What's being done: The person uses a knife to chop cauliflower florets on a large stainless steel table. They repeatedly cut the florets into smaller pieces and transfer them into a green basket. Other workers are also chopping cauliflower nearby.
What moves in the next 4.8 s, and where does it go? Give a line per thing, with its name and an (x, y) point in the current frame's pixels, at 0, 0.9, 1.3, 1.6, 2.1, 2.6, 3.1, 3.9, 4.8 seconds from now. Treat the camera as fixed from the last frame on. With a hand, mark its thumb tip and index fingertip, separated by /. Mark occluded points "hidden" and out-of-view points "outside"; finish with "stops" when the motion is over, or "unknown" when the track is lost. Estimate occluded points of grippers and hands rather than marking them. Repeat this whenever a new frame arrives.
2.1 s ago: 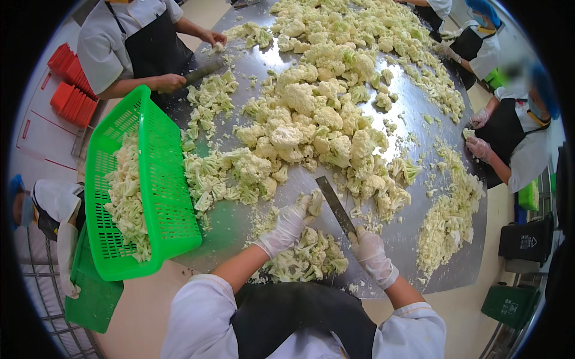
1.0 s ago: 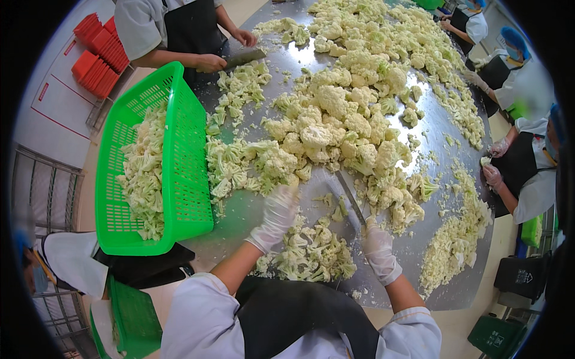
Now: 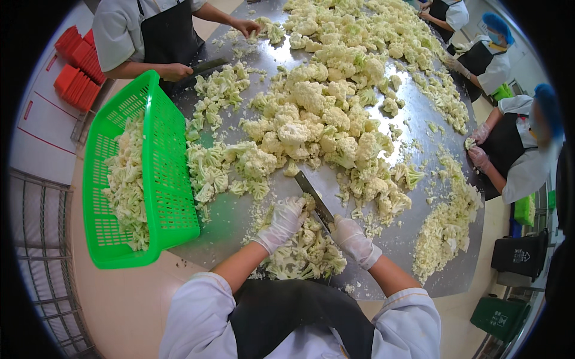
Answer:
steel cleaver knife: (318, 203) (317, 204) (320, 229) (351, 215) (345, 219) (334, 208) (334, 213) (328, 216) (363, 208)
large cauliflower floret: (258, 164) (258, 164) (262, 163) (306, 190) (328, 205) (323, 200) (310, 204) (309, 199) hidden
left hand: (304, 211)/(304, 203) (303, 209)/(301, 203) (268, 174)/(254, 146) (303, 200)/(321, 188) (321, 215)/(317, 197) (321, 209)/(317, 203) (315, 204)/(315, 201) (311, 202)/(306, 203) (329, 199)/(335, 187)
right hand: (332, 225)/(338, 225) (340, 224)/(342, 223) (343, 244)/(346, 241) (359, 238)/(363, 238) (359, 247)/(363, 245) (351, 233)/(352, 229) (346, 241)/(352, 241) (344, 244)/(349, 244) (366, 236)/(370, 235)

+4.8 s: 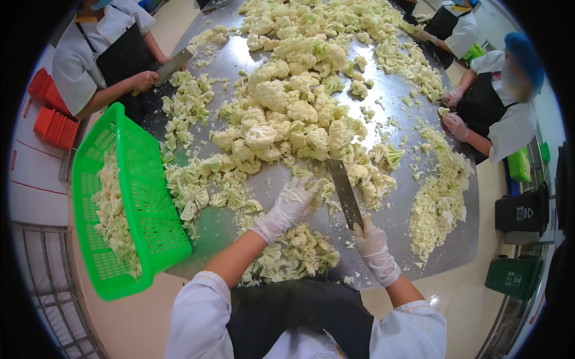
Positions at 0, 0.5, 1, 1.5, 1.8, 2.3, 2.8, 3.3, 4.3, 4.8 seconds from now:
steel cleaver knife: (347, 197) (332, 212) (320, 191) (320, 194) (327, 210) (330, 212) (317, 195) (319, 198) (305, 194) (344, 196)
cauliflower floret with green stem: (318, 188) (308, 193) (300, 196) (307, 198) (299, 196) (301, 196) (305, 205) (300, 205) (307, 215) hidden
left hand: (310, 195)/(314, 181) (307, 205)/(304, 200) (305, 206)/(300, 203) (305, 208)/(303, 199) (296, 199)/(296, 193) (296, 200)/(297, 194) (299, 207)/(300, 201) (297, 206)/(300, 211) (313, 220)/(307, 224) (297, 182)/(296, 162)
right hand: (355, 225)/(360, 223) (347, 243)/(352, 241) (332, 212)/(336, 207) (333, 221)/(337, 220) (347, 235)/(351, 232) (346, 239)/(350, 235) (328, 220)/(332, 212) (330, 221)/(336, 218) (320, 222)/(325, 219) (358, 227)/(362, 223)

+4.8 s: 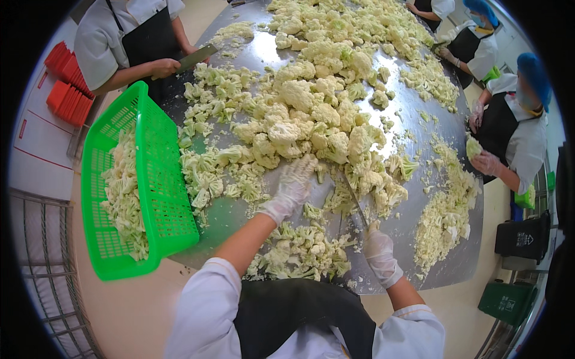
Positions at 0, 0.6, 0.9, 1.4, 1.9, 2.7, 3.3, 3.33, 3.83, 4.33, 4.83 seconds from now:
steel cleaver knife: (356, 201) (337, 199) (332, 210) (320, 204) (324, 194) (305, 217) (327, 202) (327, 203) (317, 204) (326, 204) (322, 206)
small cauliflower floret: hidden (248, 188) (279, 190) (299, 194) hidden hidden hidden hidden hidden hidden hidden
small cauliflower floret: hidden hidden hidden hidden (236, 155) (235, 155) (301, 189) (301, 189) (301, 189) (303, 197) (304, 199)
left hand: (312, 182)/(314, 163) (255, 195)/(247, 183) (284, 199)/(273, 189) (298, 201)/(296, 194) (292, 214)/(290, 208) (235, 162)/(233, 155) (293, 196)/(288, 186) (294, 196)/(288, 185) (299, 197)/(297, 192) (303, 198)/(299, 193) (300, 202)/(302, 198)
right hand: (367, 233)/(371, 229) (356, 229)/(357, 225) (348, 234)/(352, 231) (346, 229)/(346, 226) (345, 214)/(349, 213) (335, 229)/(335, 228) (342, 230)/(346, 227) (342, 231)/(346, 228) (338, 232)/(339, 230) stops

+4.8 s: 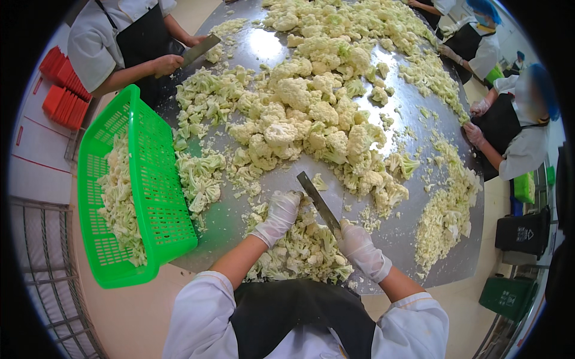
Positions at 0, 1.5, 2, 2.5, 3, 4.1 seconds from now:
steel cleaver knife: (322, 206) (331, 204) (314, 189) (325, 207) (325, 190) (348, 215)
small cauliflower floret: hidden hidden hidden (322, 179) hidden (321, 203)
left hand: (298, 203)/(301, 198) (300, 200)/(299, 183) (307, 202)/(303, 189) (309, 204)/(303, 194) (301, 199)/(300, 192) (316, 196)/(316, 188)
right hand: (337, 231)/(342, 230) (351, 226)/(354, 225) (334, 212)/(338, 210) (346, 234)/(349, 232) (341, 212)/(345, 209) (363, 236)/(369, 234)

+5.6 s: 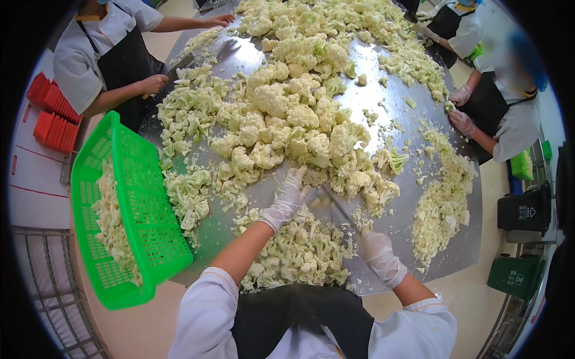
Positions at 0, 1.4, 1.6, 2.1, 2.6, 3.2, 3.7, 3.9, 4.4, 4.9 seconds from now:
steel cleaver knife: (342, 210) (317, 192) (321, 199) (302, 190) (312, 215) (319, 191) (311, 199) (303, 188) (301, 180) (319, 208)
small cauliflower floret: (312, 178) (303, 194) (302, 194) (302, 195) hidden hidden hidden hidden hidden hidden
large cauliflower floret: hidden hidden hidden hidden (269, 157) (278, 164) (296, 183) (294, 183) (288, 189) (297, 197)
left hand: (307, 181)/(305, 168) (298, 197)/(300, 189) (294, 197)/(298, 190) (301, 204)/(300, 200) (271, 165)/(266, 148) (279, 176)/(264, 153) (289, 195)/(281, 179) (290, 195)/(277, 176) (288, 198)/(280, 184) (293, 201)/(283, 196)
right hand: (359, 236)/(363, 235) (336, 216)/(342, 215) (342, 221)/(348, 221) (328, 212)/(329, 209) (342, 231)/(343, 230) (336, 214)/(341, 211) (342, 227)/(343, 225) (325, 210)/(330, 209) (321, 203)/(326, 203) (349, 234)/(348, 233)

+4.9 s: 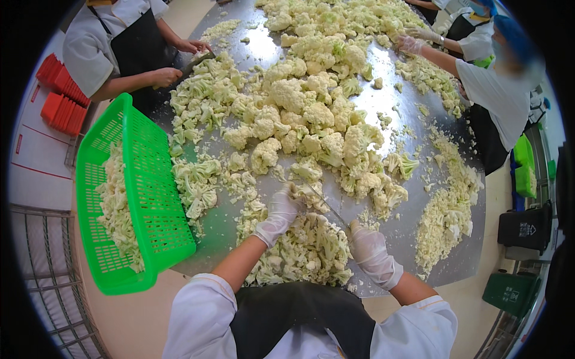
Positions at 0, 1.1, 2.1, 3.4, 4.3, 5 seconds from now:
steel cleaver knife: (328, 206) (314, 193) (341, 216) (325, 193) (322, 188) (299, 186)
large cauliflower floret: (305, 194) (308, 205) (320, 204) hidden hidden hidden
cut cauliflower chunk: (306, 170) (306, 170) (306, 170) (306, 176) (295, 183) (298, 194)
left hand: (301, 197)/(292, 192) (313, 209)/(307, 208) (318, 207)/(315, 199) (297, 182)/(295, 176) (284, 190)/(287, 185) (296, 204)/(292, 202)
right hand: (355, 234)/(354, 234) (333, 221)/(336, 216) (355, 243)/(361, 242) (340, 221)/(345, 220) (340, 216)/(344, 211) (320, 213)/(325, 206)

